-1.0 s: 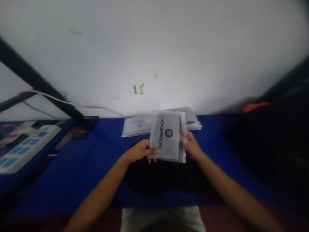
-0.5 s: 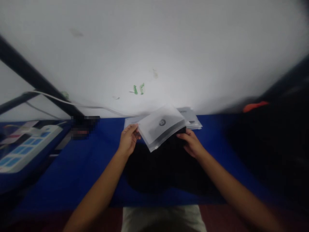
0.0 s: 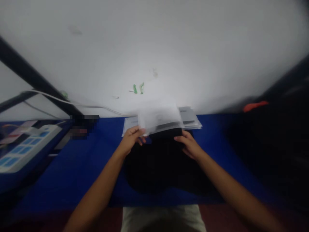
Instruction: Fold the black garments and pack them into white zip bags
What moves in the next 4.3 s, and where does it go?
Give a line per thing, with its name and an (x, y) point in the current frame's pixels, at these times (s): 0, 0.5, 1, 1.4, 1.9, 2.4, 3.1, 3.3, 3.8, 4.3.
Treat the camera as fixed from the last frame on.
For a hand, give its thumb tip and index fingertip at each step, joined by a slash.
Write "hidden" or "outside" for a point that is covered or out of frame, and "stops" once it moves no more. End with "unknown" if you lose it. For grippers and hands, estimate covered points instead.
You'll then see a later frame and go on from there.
white Rockbros zip bag: (160, 117) (141, 120) stops
black garment: (167, 135) (169, 145) (169, 146) (169, 147) (173, 150) (164, 160) (171, 161) (172, 159) (170, 158) (171, 161)
left hand: (147, 131)/(146, 133) (127, 126)/(124, 129) (158, 141)/(159, 138) (158, 147)/(153, 148) (167, 152)/(172, 140) (124, 155)/(124, 152) (157, 147)/(159, 147) (154, 137)/(153, 138) (155, 150)/(151, 146) (153, 195)/(152, 184)
right hand: (174, 138)/(172, 135) (174, 152)/(166, 143) (173, 147)/(168, 141) (174, 141)/(170, 140) (175, 136)/(171, 138) (190, 144)/(187, 131) (202, 149)/(196, 145) (193, 133)/(192, 133) (189, 148)/(188, 144) (203, 173)/(204, 173)

